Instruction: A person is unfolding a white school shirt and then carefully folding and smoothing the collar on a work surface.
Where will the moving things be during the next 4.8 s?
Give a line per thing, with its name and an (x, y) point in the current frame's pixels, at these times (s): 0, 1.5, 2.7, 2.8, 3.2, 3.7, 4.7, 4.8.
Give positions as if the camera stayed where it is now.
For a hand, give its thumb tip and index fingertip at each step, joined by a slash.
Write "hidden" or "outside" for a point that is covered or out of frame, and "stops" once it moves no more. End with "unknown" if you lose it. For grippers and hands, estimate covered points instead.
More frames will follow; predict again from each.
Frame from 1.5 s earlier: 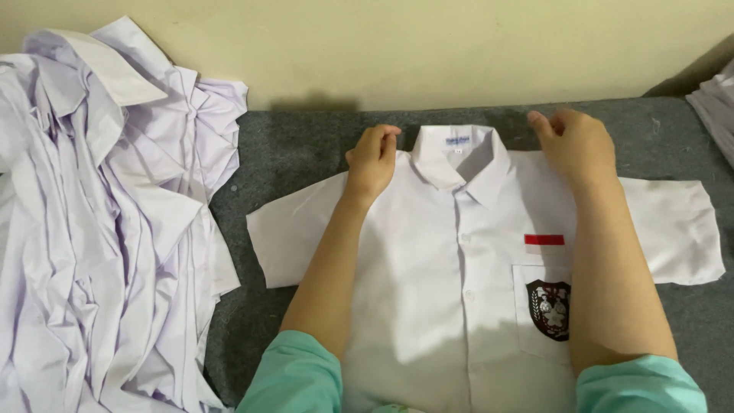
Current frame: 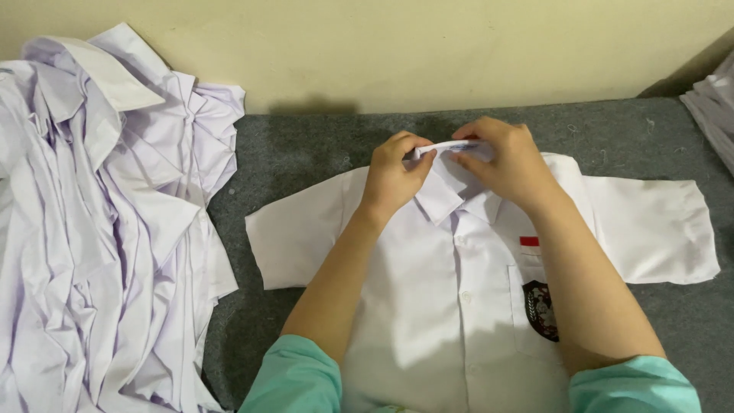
left hand: (431, 154)/(432, 148) (429, 162)/(436, 156) (423, 144)/(429, 143) (424, 145)/(429, 144) (431, 146)/(429, 143) (421, 140)/(428, 136) stops
right hand: (458, 156)/(458, 143) (441, 162)/(444, 154) (441, 176)/(437, 174) (439, 177)/(437, 175) (435, 171)/(435, 173) (432, 155)/(429, 147) (491, 136)/(481, 145) (494, 134)/(480, 152)

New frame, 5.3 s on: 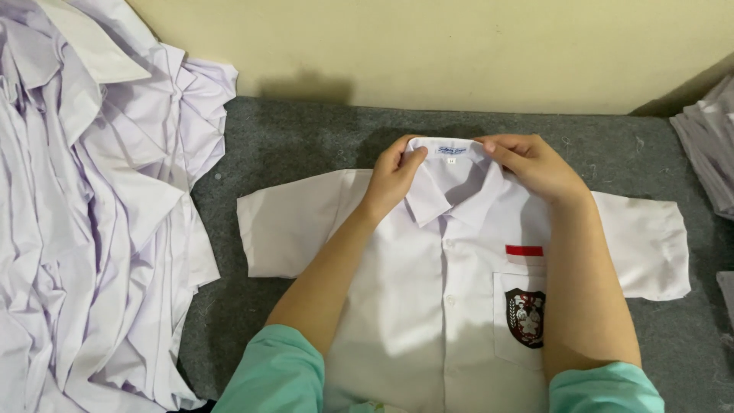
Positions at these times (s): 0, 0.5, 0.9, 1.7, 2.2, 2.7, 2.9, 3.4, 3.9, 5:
left hand: (424, 151)/(427, 140) (425, 151)/(430, 140) (433, 153)/(423, 141) (414, 145)/(423, 140) (425, 152)/(430, 144) (424, 153)/(425, 150) (421, 151)/(420, 148) (406, 164)/(412, 162) (402, 159)/(404, 154) (447, 182)/(431, 146)
right hand: (479, 145)/(468, 148) (483, 146)/(468, 144) (477, 133)/(473, 148) (483, 153)/(475, 148) (470, 153)/(476, 157) (484, 142)/(480, 151) (482, 135)/(478, 144) (493, 162)/(509, 176) (505, 146)/(521, 165) (485, 158)/(492, 150)

